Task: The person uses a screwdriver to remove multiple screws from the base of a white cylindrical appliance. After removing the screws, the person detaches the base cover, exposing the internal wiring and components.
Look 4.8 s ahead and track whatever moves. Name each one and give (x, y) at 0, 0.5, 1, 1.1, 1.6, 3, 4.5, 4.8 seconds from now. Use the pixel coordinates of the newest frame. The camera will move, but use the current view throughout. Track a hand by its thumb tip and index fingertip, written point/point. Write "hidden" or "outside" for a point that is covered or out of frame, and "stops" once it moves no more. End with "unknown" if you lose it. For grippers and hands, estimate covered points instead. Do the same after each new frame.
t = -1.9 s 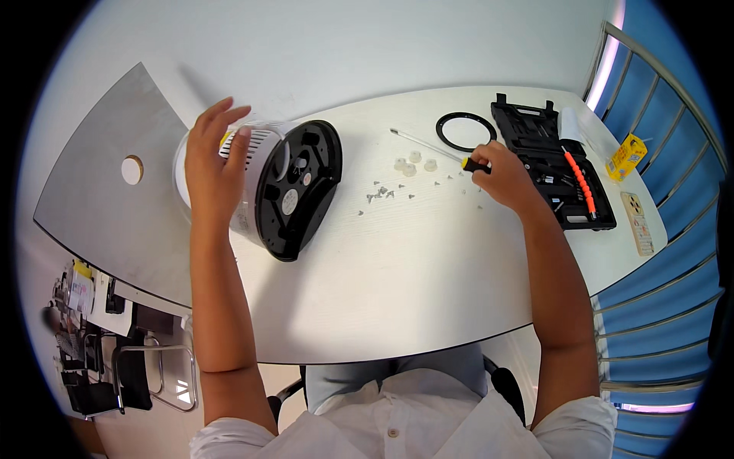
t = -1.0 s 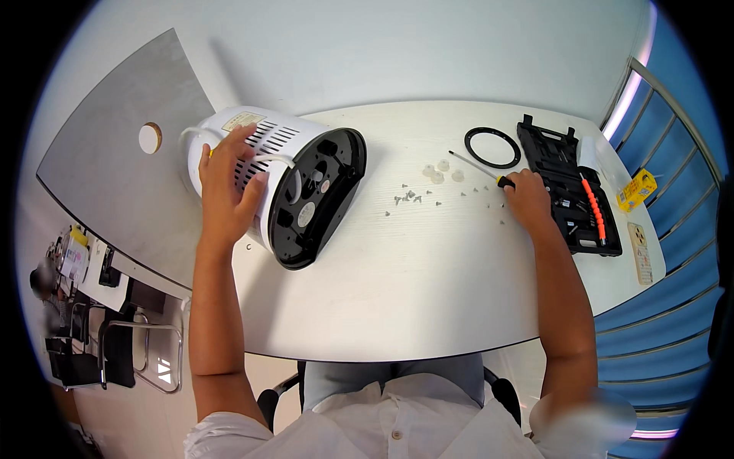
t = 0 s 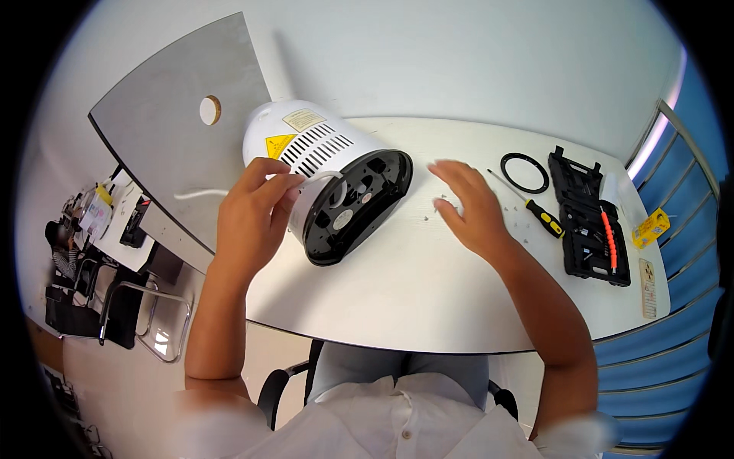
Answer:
black plastic base cover: (356, 205) (336, 225) (334, 225) (334, 227) (337, 228) (342, 216) (354, 199) (345, 201)
black and yellow screwdriver: (530, 204) (530, 204) (530, 204) (530, 204) (530, 204) (530, 204) (484, 241) (458, 239)
white power cord: (235, 192) (266, 261) (298, 237) stops
left hand: (290, 191)/(293, 181) (269, 287)/(263, 241) (294, 156)/(304, 129) (309, 153)/(319, 135) (315, 156)/(323, 138) (329, 141)/(336, 128) (341, 125)/(341, 117) (340, 125)/(340, 119)
right hand: (439, 199)/(433, 169) (368, 194)/(365, 172) (368, 192)/(368, 175) (373, 187)/(371, 175) (377, 187)/(371, 179) (459, 168)/(457, 151) (497, 251)/(494, 244) (471, 255)/(475, 245)

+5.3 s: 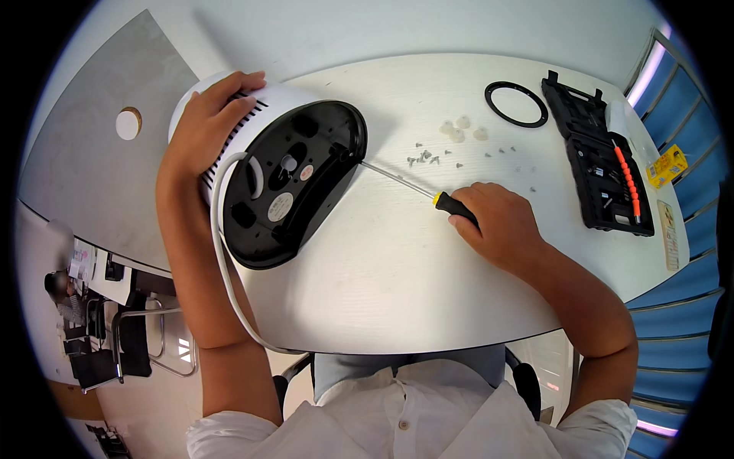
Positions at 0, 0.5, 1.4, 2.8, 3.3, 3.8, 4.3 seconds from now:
right hand: (456, 221)/(461, 206) (455, 221)/(461, 207) (450, 227)/(460, 205) (463, 225)/(468, 223) (466, 221)/(475, 214) (470, 216)/(477, 197) (469, 219)/(474, 197)

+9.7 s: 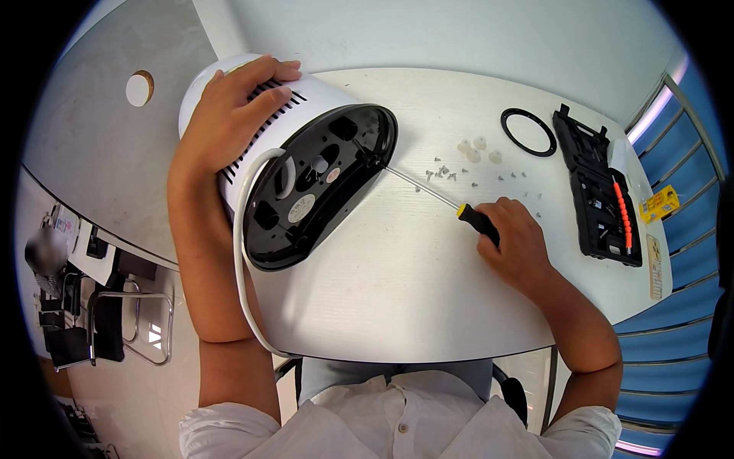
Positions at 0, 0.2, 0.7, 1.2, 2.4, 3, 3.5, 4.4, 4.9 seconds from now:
white cylindrical appliance: (268, 131) (268, 131) (268, 131) (268, 130) (265, 129) (265, 129) (265, 129) (251, 138) (250, 145)
black plastic base cover: (319, 185) (318, 185) (319, 184) (319, 185) (315, 184) (315, 184) (315, 184) (326, 189) (338, 188)
black and yellow screwdriver: (462, 211) (461, 214) (461, 212) (462, 211) (507, 240) (564, 154) (551, 176) (540, 183) (540, 183)
small metal screw: hidden hidden hidden hidden (395, 236) (440, 230) (519, 220) hidden hidden
left hand: (278, 92)/(288, 81) (277, 92)/(287, 80) (279, 93)/(288, 80) (278, 93)/(288, 77) (389, 245)/(386, 236) (431, 190)/(430, 186) (205, 205)/(236, 90) (297, 94)/(306, 89) (303, 93)/(307, 81)
right hand: (487, 234)/(484, 215) (481, 241)/(484, 221) (482, 236)/(484, 219) (486, 236)/(488, 218) (533, 252)/(523, 238) (563, 174)/(564, 166) (550, 187)/(554, 180) (365, 131)/(359, 99) (398, 122)/(397, 120)

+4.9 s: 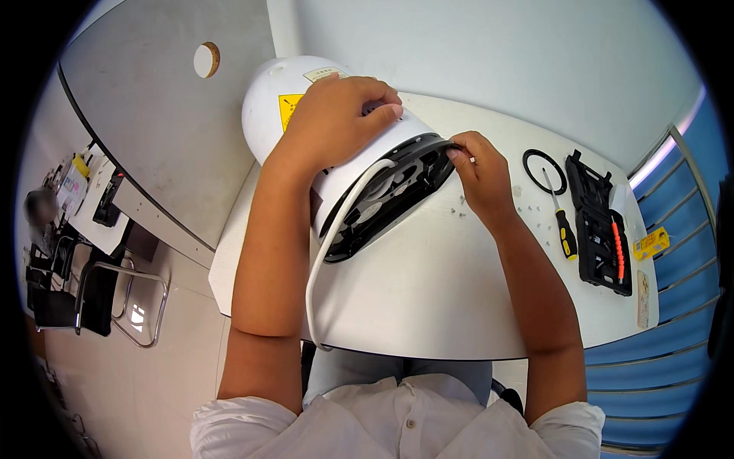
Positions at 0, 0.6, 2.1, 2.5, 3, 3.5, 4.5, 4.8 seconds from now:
white cylindrical appliance: (333, 143) (330, 139) (327, 139) (343, 143) (344, 147) (357, 154) (357, 160) (360, 162)
black plastic base cover: (388, 199) (391, 202) (388, 215) (400, 239) (399, 249) (410, 267) stops
left hand: (391, 110)/(389, 101) (389, 128)/(386, 116) (417, 144)/(412, 132) (433, 158)/(424, 149) (428, 160)/(419, 152) (440, 169)/(429, 157) (435, 168)/(426, 156) (428, 167)/(426, 152)
right hand: (452, 151)/(451, 149) (461, 153)/(454, 151) (437, 180)/(438, 165) (462, 213)/(459, 190) (460, 229)/(462, 200) (476, 252)/(476, 219) (447, 266)/(471, 223) (463, 247)/(468, 218)

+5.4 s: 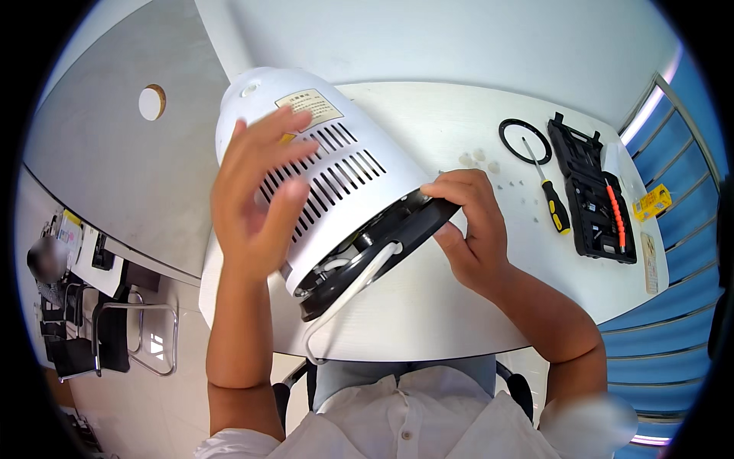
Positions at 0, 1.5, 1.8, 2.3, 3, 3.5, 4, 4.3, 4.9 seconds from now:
white cylindrical appliance: (312, 172) (331, 174) (330, 174) (326, 167) (331, 183) (324, 179) (326, 177) (322, 175) (318, 166)
black plastic base cover: (381, 254) (449, 276) (427, 266) (426, 278) (438, 306) (425, 293) (430, 296) (420, 294) (391, 285)
left hand: (303, 181)/(310, 151) (324, 298)/(361, 202) (321, 272)/(349, 192) (319, 281)/(349, 205) (328, 302)/(360, 221) (310, 288)/(344, 210) (314, 285)/(350, 214) (305, 274)/(342, 208) (280, 252)/(319, 187)
right hand: (431, 225)/(425, 191) (507, 189)/(490, 184) (523, 202)/(487, 184) (541, 203)/(488, 201) (531, 197)/(492, 211) (502, 238)/(482, 199) (482, 213)/(486, 207) (528, 227)/(483, 212) (495, 259)/(463, 220)

